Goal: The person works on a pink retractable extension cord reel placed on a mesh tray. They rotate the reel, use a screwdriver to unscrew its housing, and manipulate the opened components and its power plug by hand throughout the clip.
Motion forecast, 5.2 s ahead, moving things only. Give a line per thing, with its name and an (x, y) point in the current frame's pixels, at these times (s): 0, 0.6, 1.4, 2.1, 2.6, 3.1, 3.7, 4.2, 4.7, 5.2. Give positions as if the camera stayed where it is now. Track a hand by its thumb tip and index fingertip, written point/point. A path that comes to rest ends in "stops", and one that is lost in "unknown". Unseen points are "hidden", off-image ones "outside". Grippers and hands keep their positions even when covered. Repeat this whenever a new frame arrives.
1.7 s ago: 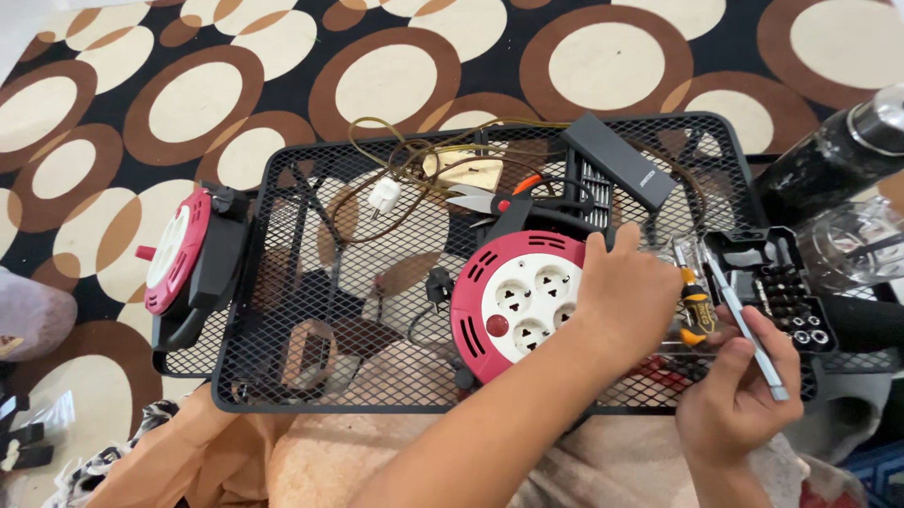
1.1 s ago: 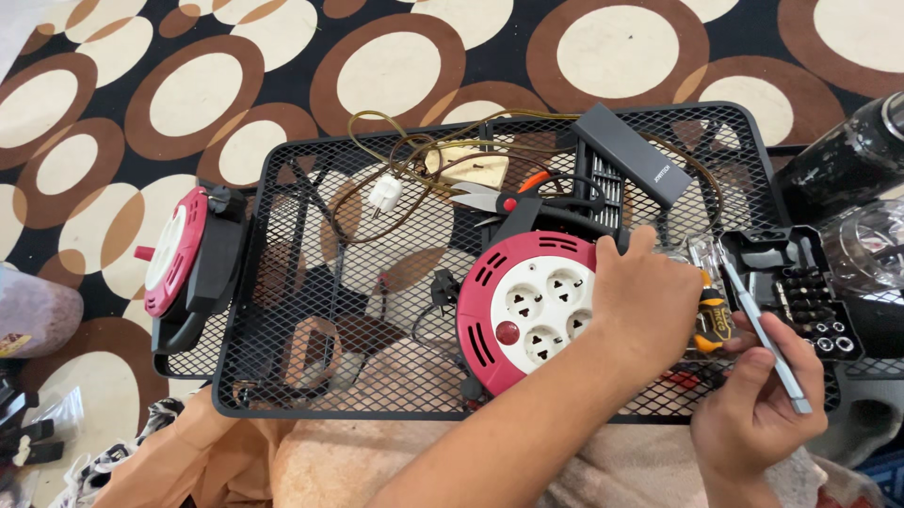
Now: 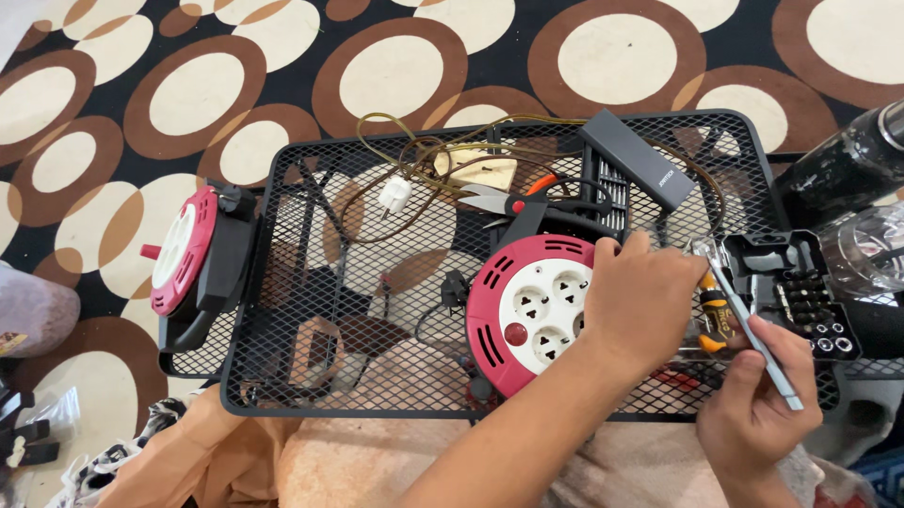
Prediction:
silver precision screwdriver: (754, 334) (775, 328) (788, 326) (793, 305) (821, 300) (734, 176) (698, 191) (691, 188) (669, 198) (665, 200)
left hand: (679, 287)/(692, 286) (685, 287)/(701, 279) (690, 291)/(704, 280) (687, 267)/(698, 261) (568, 226)/(567, 214) (608, 240)/(604, 229) (602, 246)/(594, 238) (584, 226)/(586, 229) (581, 239)/(585, 229) (596, 256)/(592, 232)
right hand: (752, 342)/(755, 321) (772, 341)/(775, 320) (784, 337)/(783, 317) (791, 316)/(792, 295) (794, 291)/(813, 287) (731, 168)/(708, 178) (699, 184)/(678, 195) (682, 184)/(664, 198) (655, 194)/(646, 201) (649, 198)/(641, 203)

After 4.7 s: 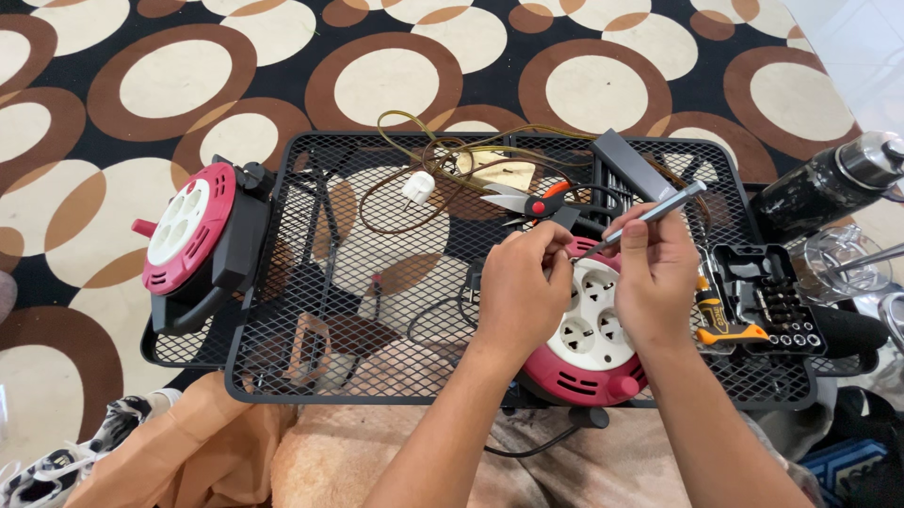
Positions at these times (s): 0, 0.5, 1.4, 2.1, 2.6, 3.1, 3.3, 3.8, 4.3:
silver precision screwdriver: (643, 220) (640, 222) (627, 227) (627, 226) (603, 216) (624, 206) (627, 204) (603, 214) (596, 213)
left hand: (563, 254)/(567, 244) (576, 270)/(573, 247) (564, 266)/(570, 243) (567, 275)/(574, 249) (618, 221)/(614, 203) (623, 215)/(628, 203) (619, 218)/(626, 195) (593, 231)/(607, 217) (601, 223)/(595, 199)
right hand: (632, 215)/(621, 222) (626, 219)/(616, 224) (602, 234)/(596, 238) (596, 236)/(600, 237) (569, 237)/(585, 229) (601, 229)/(608, 211) (599, 231)/(594, 224) (569, 258)/(573, 232) (570, 250)/(566, 240)

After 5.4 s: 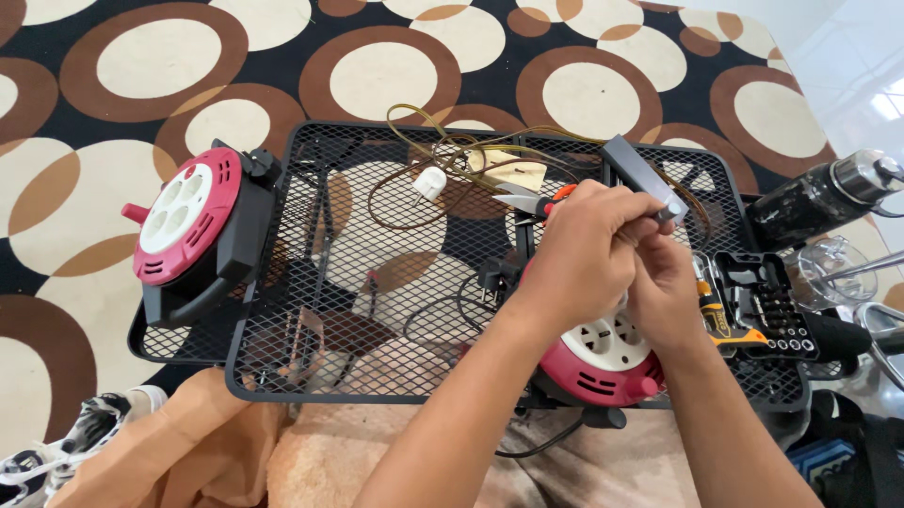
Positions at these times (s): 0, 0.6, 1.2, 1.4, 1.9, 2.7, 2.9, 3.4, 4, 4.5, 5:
silver precision screwdriver: (650, 223) (632, 237) (598, 227) (600, 232) (605, 236) (616, 233) (622, 228) (610, 239) (582, 235) (589, 227) (595, 233)
left hand: (645, 225)/(661, 214) (661, 243)/(649, 222) (596, 229)/(609, 215) (613, 240)/(608, 215) (621, 242)/(607, 226) (630, 241)/(608, 231) (616, 235)/(610, 225) (623, 242)/(616, 232) (592, 243)/(589, 222) (591, 239)/(588, 229) (623, 244)/(607, 225)
right hand: (621, 247)/(607, 237) (597, 254)/(598, 255) (578, 252)/(562, 238) (577, 255)/(575, 236) (580, 254)/(581, 246) (596, 242)/(592, 244) (590, 244)/(597, 246) (576, 254)/(578, 246) (551, 259)/(546, 240) (559, 252)/(556, 240) (571, 253)/(576, 245)

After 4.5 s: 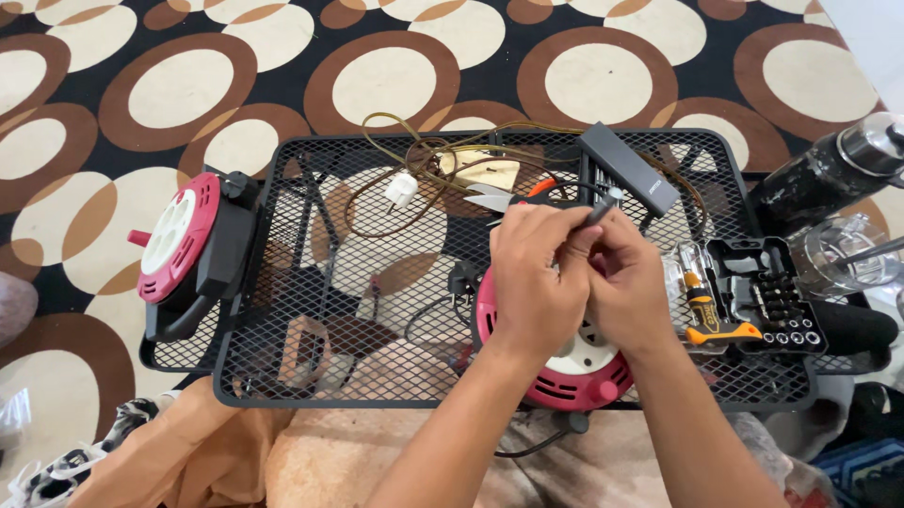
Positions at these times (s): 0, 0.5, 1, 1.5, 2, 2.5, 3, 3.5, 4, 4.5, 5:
silver precision screwdriver: (595, 217) (603, 224) (612, 225) (598, 233) (599, 236) (606, 236) (612, 234) (623, 228) (738, 317) (690, 315) (671, 304)
left hand: (595, 230)/(592, 220) (627, 233)/(610, 215) (624, 233)/(607, 228) (604, 245)/(594, 240) (603, 247)/(597, 242) (609, 246)/(602, 243) (615, 244)/(605, 238) (620, 248)/(598, 229) (631, 259)/(601, 229) (630, 290)/(603, 261) (623, 317)/(596, 285)
right hand: (566, 244)/(564, 233) (582, 245)/(588, 236) (584, 244)/(583, 233) (568, 251)/(566, 244) (567, 254)/(564, 248) (568, 258)/(568, 253) (576, 252)/(570, 246) (584, 248)/(581, 244) (720, 283)/(705, 279) (670, 291)/(665, 286) (656, 279)/(651, 274)

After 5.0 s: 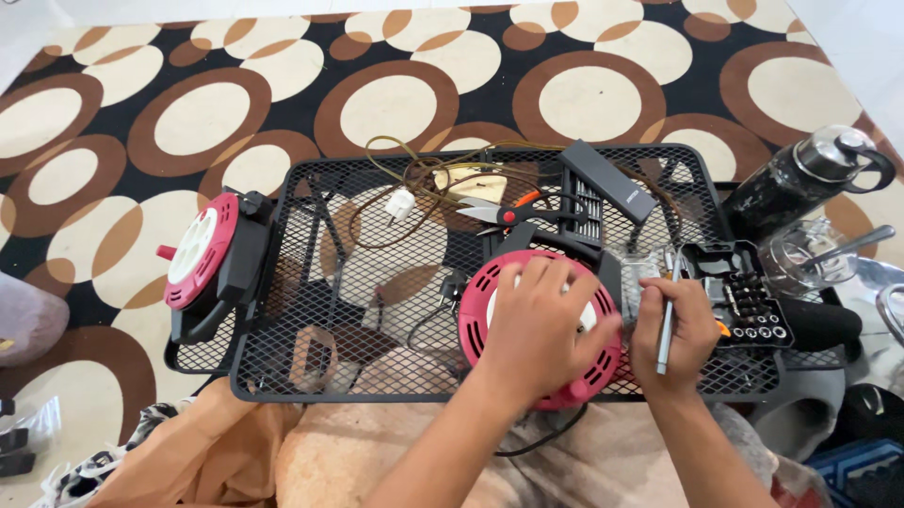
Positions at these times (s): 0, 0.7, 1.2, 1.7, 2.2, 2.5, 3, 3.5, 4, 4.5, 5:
pink extension cord reel: (540, 327) (506, 336) (461, 335) (466, 333) (468, 331) (466, 327) (459, 326) (458, 328) (458, 331) (459, 331) (428, 327)
silver precision screwdriver: (668, 312) (666, 309) (646, 310) (618, 317) (618, 309) (621, 306) (602, 313) (585, 309) (593, 310) (607, 310) (582, 322)
black power plug with cord: (453, 285) hidden hidden hidden hidden hidden hidden hidden hidden (562, 304) (539, 305)
left hand: (619, 325)/(592, 294) (480, 396)/(481, 354) (459, 336)/(456, 309) (580, 324)/(539, 257) (577, 351)/(543, 272) (556, 359)/(554, 280) (545, 377)/(563, 286) (544, 382)/(565, 279) (548, 392)/(574, 269) (546, 386)/(557, 278) (519, 387)/(524, 282)
right hand: (652, 288)/(648, 283) (644, 285)/(643, 282) (611, 293)/(621, 289) (605, 332)/(595, 300) (597, 325)/(595, 296) (587, 318)/(594, 274) (577, 323)/(579, 291) (572, 321)/(561, 274) (586, 327)/(578, 286) (567, 318)/(593, 292) (550, 327)/(570, 307)

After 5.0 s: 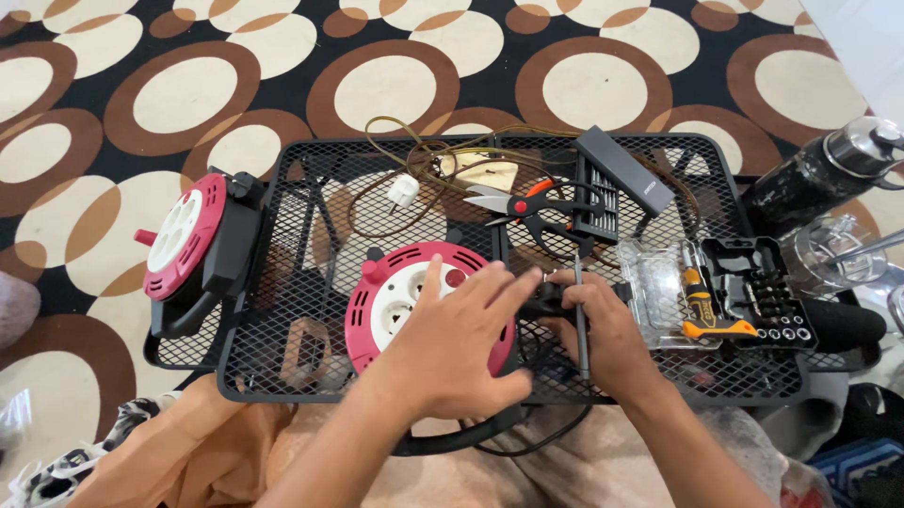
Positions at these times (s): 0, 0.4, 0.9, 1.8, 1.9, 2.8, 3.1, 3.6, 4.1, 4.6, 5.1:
pink extension cord reel: (429, 322) (425, 320) (407, 311) (376, 285) (377, 276) (362, 277) stops
silver precision screwdriver: (581, 316) (574, 320) (573, 326) (640, 311) (637, 314) (652, 337) (661, 330) (671, 315) (681, 294) (683, 293) (670, 298)
black power plug with cord: (547, 301) (544, 301) (546, 303) (609, 282) (608, 280) (554, 311) (558, 316) (570, 309) (578, 299) (572, 302) (551, 305)
left hand: (517, 382)/(525, 274) (513, 359)/(503, 286) (486, 369)/(488, 297) (476, 342)/(484, 271) (479, 335)/(488, 267) (536, 293)/(541, 286) (570, 342)/(558, 294) (579, 318)/(575, 294) (576, 311)/(588, 289) (562, 312)/(576, 293) (559, 325)/(538, 277)
right hand: (548, 321)/(569, 301) (545, 319)/(560, 304) (548, 324)/(560, 312) (606, 287)/(627, 293) (601, 292)/(624, 293) (612, 303)/(607, 279) (626, 289)/(633, 280) (645, 282)/(635, 265) (650, 269)/(659, 261) (635, 278)/(643, 274) (644, 291)/(628, 291)

